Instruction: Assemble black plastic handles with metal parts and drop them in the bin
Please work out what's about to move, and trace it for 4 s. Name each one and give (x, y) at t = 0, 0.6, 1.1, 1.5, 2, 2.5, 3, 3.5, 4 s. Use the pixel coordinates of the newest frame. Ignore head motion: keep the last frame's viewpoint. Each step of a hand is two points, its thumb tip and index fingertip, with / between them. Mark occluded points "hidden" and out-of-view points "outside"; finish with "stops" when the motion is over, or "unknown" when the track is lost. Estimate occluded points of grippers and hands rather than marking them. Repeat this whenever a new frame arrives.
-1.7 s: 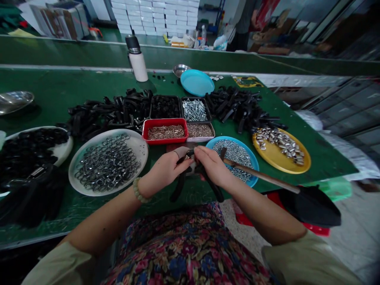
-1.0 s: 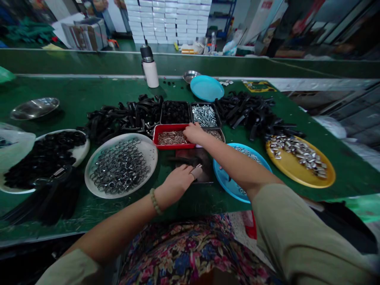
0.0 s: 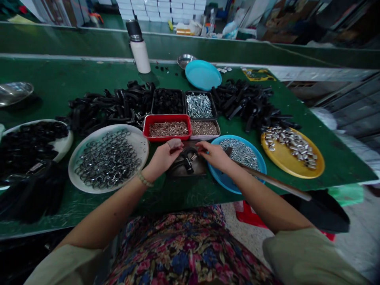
wooden-handled hammer: (264, 177) (251, 173) (225, 168) (204, 166) (259, 169) (257, 171) stops
left hand: (181, 149)/(183, 147) (186, 158)/(188, 155) (181, 167)/(187, 156) (181, 166)/(183, 149) (185, 157)/(189, 157) (202, 127)/(201, 129) (204, 120)/(205, 123) (181, 152)/(183, 152) (183, 159)/(181, 158)
right hand: (201, 153)/(194, 147) (233, 163)/(233, 155) (215, 161)/(211, 153) (203, 163)/(199, 156) (230, 149)/(230, 144) (208, 129)/(208, 128) (197, 145)/(196, 145) (190, 147)/(190, 148) (190, 149)/(190, 150)

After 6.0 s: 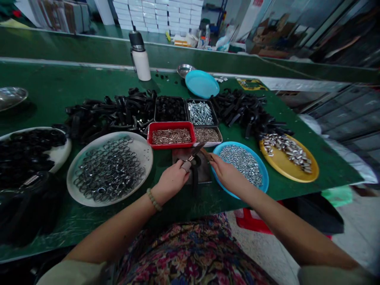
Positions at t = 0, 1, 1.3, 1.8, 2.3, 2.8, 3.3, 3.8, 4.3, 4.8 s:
wooden-handled hammer: (217, 165) (236, 176) (235, 182) (232, 183) (260, 177) (266, 185) stops
small pink-handled tool: (222, 165) (222, 165) (222, 165) (222, 165) (222, 165) (223, 161) (198, 158) (201, 158) (200, 159) (220, 156)
left hand: (187, 172)/(187, 167) (207, 131)/(208, 131) (194, 161)/(195, 162) (191, 170)/(195, 165) (191, 167)/(192, 164) (188, 167)/(190, 166) (187, 167)/(189, 165) (187, 167)/(188, 165) (187, 167)/(188, 165) (191, 166)/(191, 164)
right hand: (214, 165)/(208, 156) (229, 171)/(223, 165) (225, 173)/(220, 164) (221, 176)/(217, 165) (249, 169)/(252, 160) (219, 161)/(218, 158) (199, 156)/(199, 157) (205, 147)/(204, 153) (204, 154)/(204, 157) (223, 152)/(220, 152)

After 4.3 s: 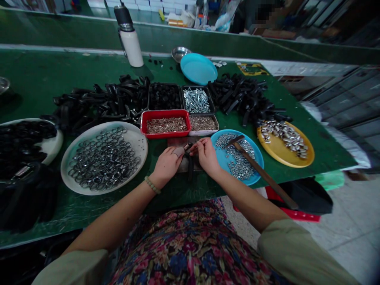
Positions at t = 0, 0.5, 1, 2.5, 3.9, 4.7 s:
black plastic hand gripper assembly: (189, 155) (190, 154) (191, 155) hidden (190, 159) (143, 163)
wooden-handled hammer: (260, 170) (260, 170) (268, 176) (245, 172) stops
small pink-handled tool: (195, 146) (215, 143) (219, 151) stops
left hand: (182, 154)/(184, 153) (185, 154)/(186, 152) (187, 159)/(190, 156) (39, 112)/(34, 128) (165, 155)/(165, 148) (132, 187)/(143, 171)
right hand: (198, 141)/(199, 144) (218, 138)/(215, 138) (233, 156)/(234, 148) unknown

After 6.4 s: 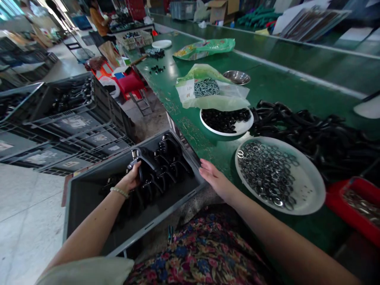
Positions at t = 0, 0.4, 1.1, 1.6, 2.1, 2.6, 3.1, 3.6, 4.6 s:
black plastic hand gripper assembly: (142, 161) (156, 154) hidden hidden hidden hidden hidden hidden hidden
left hand: (142, 162)/(151, 166) (156, 154)/(162, 157) unknown
right hand: (199, 169)/(198, 160) (252, 195)/(243, 189) (284, 223)/(277, 218) outside outside outside outside outside outside

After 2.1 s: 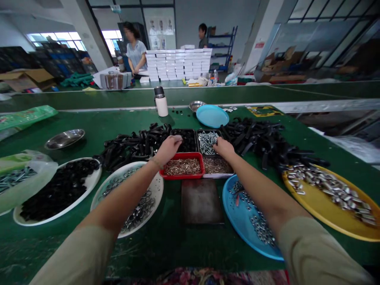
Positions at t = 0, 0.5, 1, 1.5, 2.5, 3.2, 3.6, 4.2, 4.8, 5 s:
silver bolt: hidden (213, 161) (197, 194) (206, 197) (206, 209) (197, 221) (201, 229) (287, 242) (240, 239) (235, 231)
small black plastic knob: hidden hidden (190, 196) (215, 204) (207, 210) (202, 230) (205, 243) (290, 251) (247, 250) (246, 243)
left hand: (185, 141)/(184, 138) (196, 148)/(197, 146) (202, 205)/(200, 191) (179, 187)/(181, 180) (208, 225)/(206, 206) (152, 190)/(152, 189) (159, 196)/(158, 194) (256, 212)/(259, 207) (241, 231)/(239, 225) (230, 231)/(231, 223)
right hand: (216, 145)/(216, 143) (215, 164)/(214, 161) (199, 200)/(195, 195) (207, 201)/(207, 197) (205, 218)/(203, 208) (201, 233)/(199, 223) (208, 249)/(201, 243) (296, 257)/(295, 245) (251, 254)/(242, 241) (247, 246)/(237, 232)

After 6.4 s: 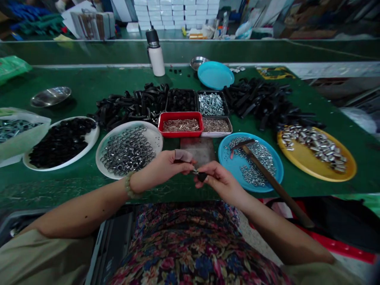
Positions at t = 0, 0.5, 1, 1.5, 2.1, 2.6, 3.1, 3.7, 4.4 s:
silver bolt: (195, 173) (194, 181) (197, 180) (207, 172) (211, 172) (215, 174) (215, 172) (223, 166) (209, 176)
small black plastic knob: (202, 177) (199, 184) (204, 184) (213, 177) (219, 178) (222, 179) (222, 175) (225, 173) (216, 181)
small metal spring: hidden hidden hidden hidden (206, 169) (208, 168) (207, 168) (224, 161) (203, 172)
left hand: (193, 169)/(191, 170) (198, 179)/(190, 180) (198, 176)/(196, 176) (203, 166)/(203, 171) (206, 165)/(207, 169) (203, 172)/(206, 161) (209, 176)/(214, 163) (176, 156)/(177, 149) (202, 177)/(206, 171)
right hand: (204, 179)/(194, 174) (205, 192)/(193, 191) (208, 186)/(199, 183) (214, 179)/(214, 174) (220, 182)/(218, 174) (222, 179)/(220, 174) (222, 179)/(214, 169) (218, 183)/(208, 175) (217, 183)/(214, 175)

